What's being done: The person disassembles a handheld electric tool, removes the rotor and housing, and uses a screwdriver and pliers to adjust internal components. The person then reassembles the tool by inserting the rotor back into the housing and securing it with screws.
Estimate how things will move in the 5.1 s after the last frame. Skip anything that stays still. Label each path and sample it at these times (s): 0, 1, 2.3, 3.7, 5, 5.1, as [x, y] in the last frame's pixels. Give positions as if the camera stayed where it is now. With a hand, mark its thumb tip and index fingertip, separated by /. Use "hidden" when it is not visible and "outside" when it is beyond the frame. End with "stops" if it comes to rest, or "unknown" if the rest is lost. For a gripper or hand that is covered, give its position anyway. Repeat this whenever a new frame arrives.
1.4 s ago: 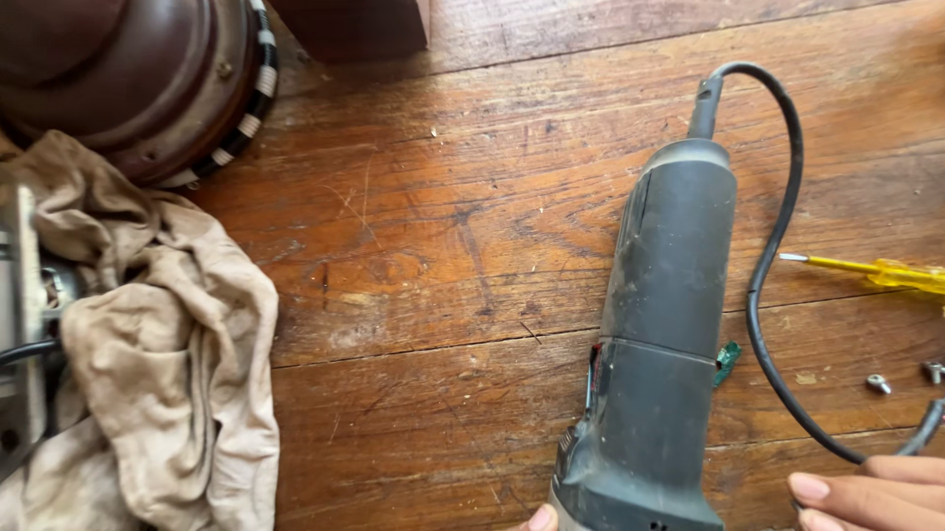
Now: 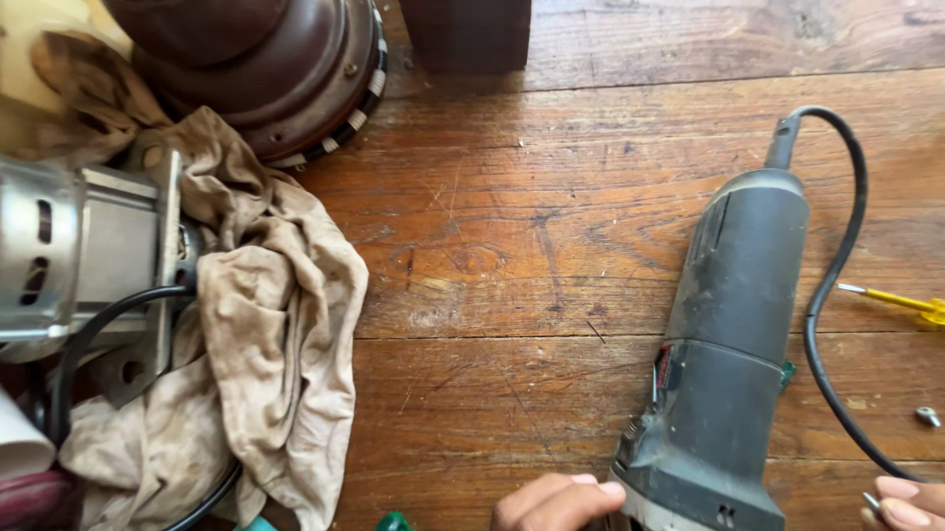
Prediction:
gray angle grinder body with cord: [723, 366] [735, 405] [732, 391] [758, 413] [785, 457] [785, 457]
small yellow tester screwdriver: [923, 307] [923, 307] [923, 307] outside outside outside
small metal screw: [871, 501] [743, 529] outside outside hidden hidden
left hand: [623, 517]/[611, 499] outside/[635, 508] outside/[629, 505] outside/[653, 492] outside outside
right hand: [833, 479]/[854, 463] outside/[777, 521] outside/[769, 514] outside outside outside

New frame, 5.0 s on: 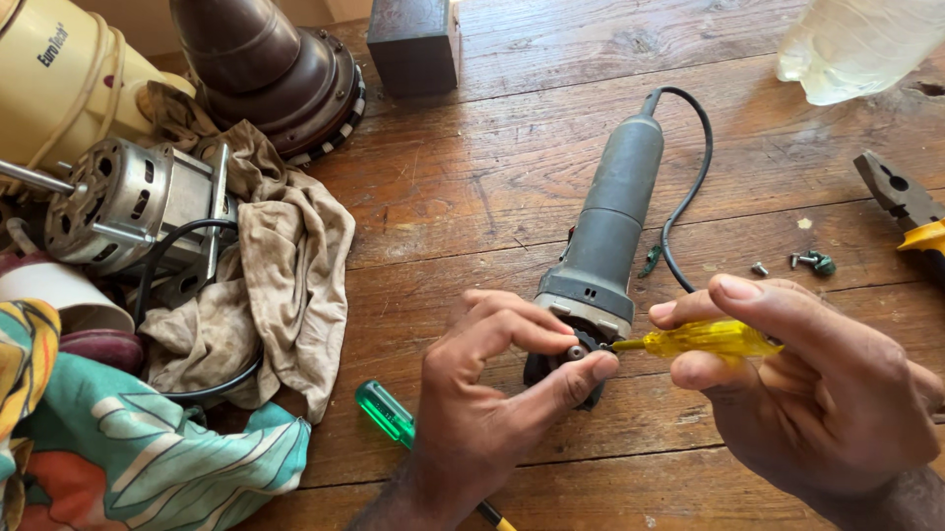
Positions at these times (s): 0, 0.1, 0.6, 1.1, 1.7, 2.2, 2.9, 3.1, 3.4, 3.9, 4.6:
small yellow tester screwdriver: [691, 341] [691, 341] [668, 340] [651, 321] [640, 303] [631, 308] [636, 310] [623, 328] [632, 307] stops
left hand: [602, 375]/[570, 352] [605, 378]/[585, 341] [607, 375]/[562, 355] [624, 418]/[587, 324] [623, 412]/[585, 316] [623, 411]/[586, 317] [623, 409]/[586, 317] [622, 411]/[585, 315] [619, 409]/[583, 318] [622, 409]/[572, 316] [611, 393]/[572, 330]
right hand: [685, 355]/[740, 274] [683, 356]/[735, 272] [649, 367]/[682, 280] [628, 350]/[652, 257] [595, 315]/[597, 240] [629, 283]/[621, 216] [655, 293]/[639, 225] [624, 302]/[622, 236] [652, 300]/[622, 234] [644, 316]/[631, 255] [642, 305]/[628, 239]

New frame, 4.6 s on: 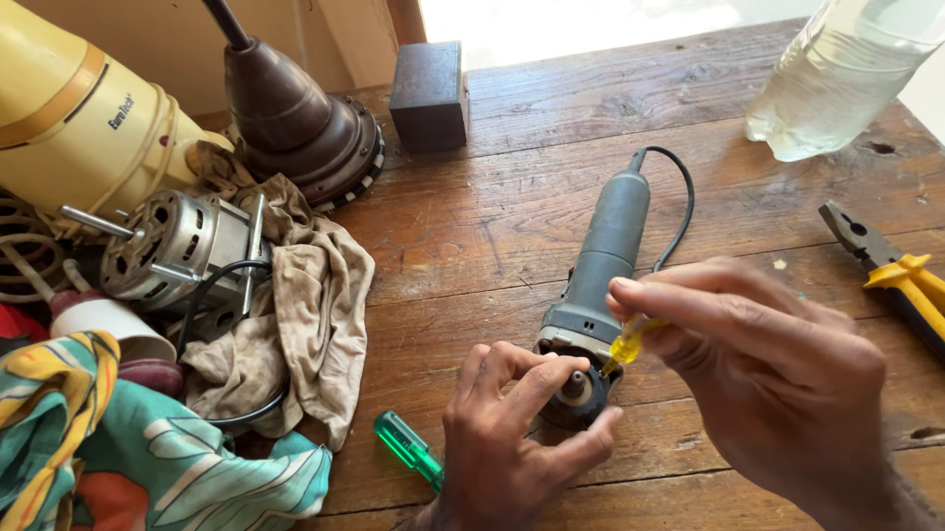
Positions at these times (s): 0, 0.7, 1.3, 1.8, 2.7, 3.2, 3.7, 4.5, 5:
black gear cover with spindle and bevel gear: [573, 392] [569, 394] [571, 395] [549, 386] stops
small yellow tester screwdriver: [629, 342] [636, 326] [636, 346] [617, 336] [623, 344] [663, 319] [656, 347] [656, 391] [650, 393]
left hand: [612, 421]/[575, 363] [607, 425]/[574, 364] [607, 422]/[577, 365] [580, 411]/[579, 387] [578, 406]/[546, 352] stops
right hand: [635, 338]/[620, 281] [644, 345]/[626, 281] [648, 374]/[631, 309] [629, 352]/[616, 301] [621, 368]/[608, 292] [683, 310]/[666, 268] [685, 341]/[704, 325] [664, 416]/[667, 413] [659, 418]/[669, 416]

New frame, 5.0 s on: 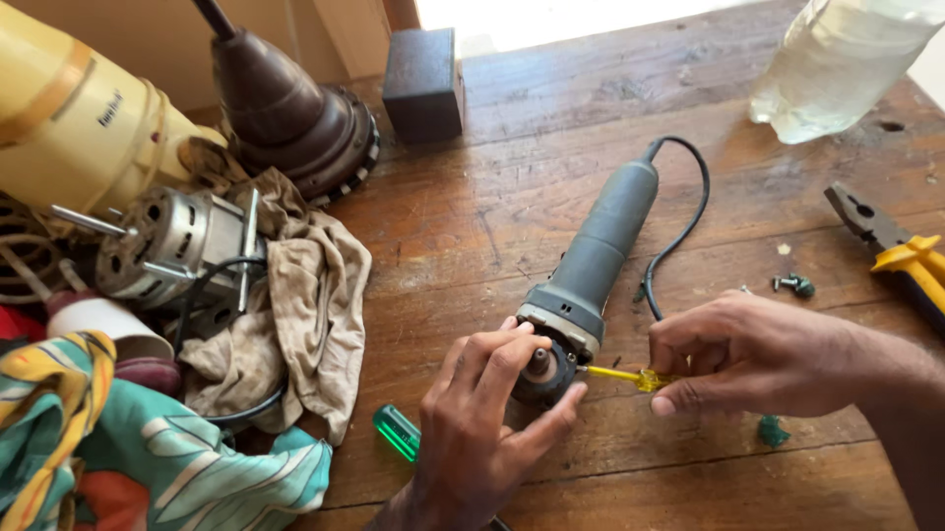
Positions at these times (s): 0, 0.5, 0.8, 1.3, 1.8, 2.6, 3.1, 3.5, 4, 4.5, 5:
gray angle grinder body with cord: [591, 265] [590, 263] [589, 263] [588, 261] [587, 254] [582, 251] [584, 249] [555, 255] [530, 247] stops
black gear cover with spindle and bevel gear: [543, 372] [539, 368] [541, 368] [545, 366] [550, 358] [549, 355] [554, 355] [594, 357] [617, 347] stops
small yellow tester screwdriver: [653, 381] [676, 328] [683, 327] [660, 326] [645, 327] [658, 338] [658, 338] [722, 288] [759, 378] [727, 443] [717, 440]
left hand: [580, 399]/[539, 340] [573, 394]/[539, 337] [583, 404]/[537, 338] [584, 415]/[541, 334] [590, 406]/[543, 324] [578, 399]/[537, 319] [585, 400]/[541, 327] [628, 420]/[568, 331] [606, 417]/[626, 301] [607, 403]/[636, 304] [605, 398]/[638, 303]
right hand: [662, 406]/[673, 404] [686, 348]/[668, 324] [689, 327]/[686, 310] [671, 323]/[664, 317] [661, 318]/[643, 317] [659, 329]/[672, 335] [663, 336]/[674, 340] [738, 287]/[743, 285] [765, 401]/[750, 359] [711, 447]/[712, 426] [703, 439]/[701, 417]

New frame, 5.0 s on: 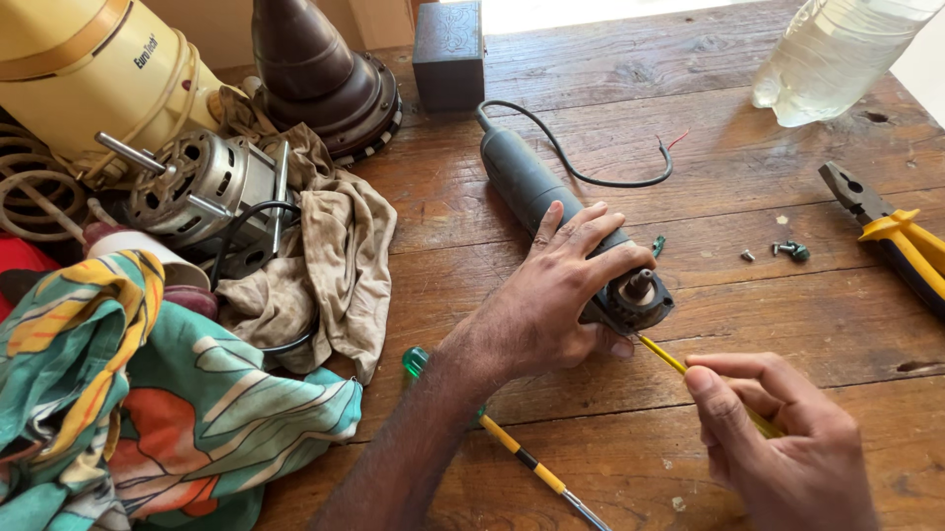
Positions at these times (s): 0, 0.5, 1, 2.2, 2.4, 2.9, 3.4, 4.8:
gray angle grinder body with cord: [546, 207] [547, 205] [545, 203] [569, 212] [569, 210] [560, 210] [553, 203] [537, 211]
black gear cover with spindle and bevel gear: [635, 296] [635, 296] [636, 296] [644, 292] [646, 294] [632, 299] [616, 293] [522, 306]
small yellow tester screwdriver: [716, 388] [703, 381] [682, 387] [732, 206] [728, 205] [720, 204] [713, 207] [707, 201]
left hand: [616, 348]/[652, 258] [618, 351]/[651, 257] [617, 348]/[653, 257] [647, 290]/[646, 268] [648, 294]/[646, 269] [662, 347]/[644, 257] [628, 337]/[631, 257] [558, 332]/[518, 272]
right hand: [703, 386]/[700, 369] [690, 381]/[678, 352] [687, 403]/[671, 386] [720, 196]/[724, 180] [718, 197]/[719, 182] [710, 199]/[712, 183] [706, 201]/[710, 182] [701, 199]/[705, 183]

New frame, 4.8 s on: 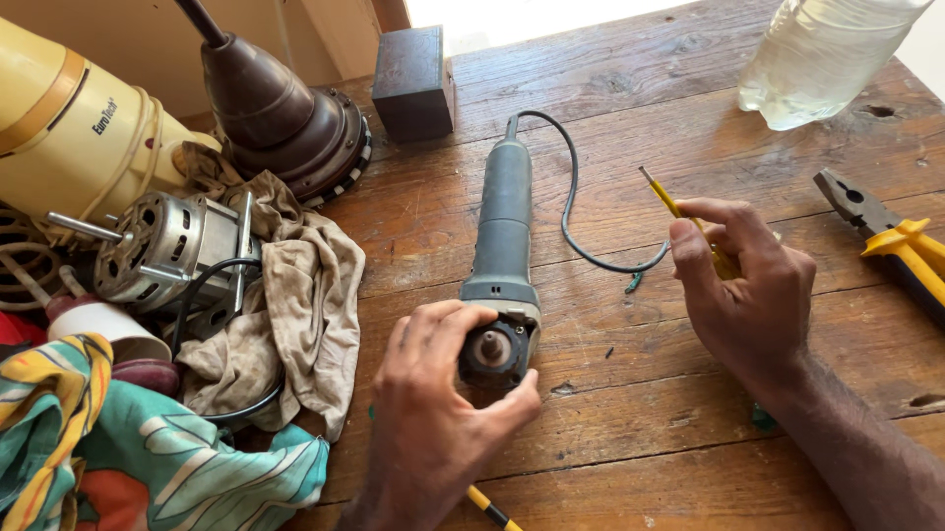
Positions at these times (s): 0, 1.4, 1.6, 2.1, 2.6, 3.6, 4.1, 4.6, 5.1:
black gear cover with spindle and bevel gear: [492, 354] [490, 344] [490, 343] [493, 344] [492, 344] [468, 332] [530, 359] [627, 463] [603, 421]
small yellow tester screwdriver: [688, 226] [535, 268] [523, 272] [497, 285] [495, 294] [660, 210] [764, 185] [729, 253] [720, 246]
left hand: [530, 380]/[485, 318] [525, 364]/[482, 310] [527, 365]/[481, 312] [530, 367]/[484, 312] [529, 367]/[484, 314] [512, 364]/[466, 289] [512, 369]/[537, 323] [581, 409]/[645, 410] [521, 378]/[611, 367]
right hand: [681, 224]/[686, 205] [521, 289]/[548, 203] [498, 296]/[518, 212] [489, 305]/[489, 266] [494, 301]/[536, 207] [648, 225]/[777, 135] [749, 184]/[815, 129] [738, 230]/[759, 197] [705, 436]/[659, 347]

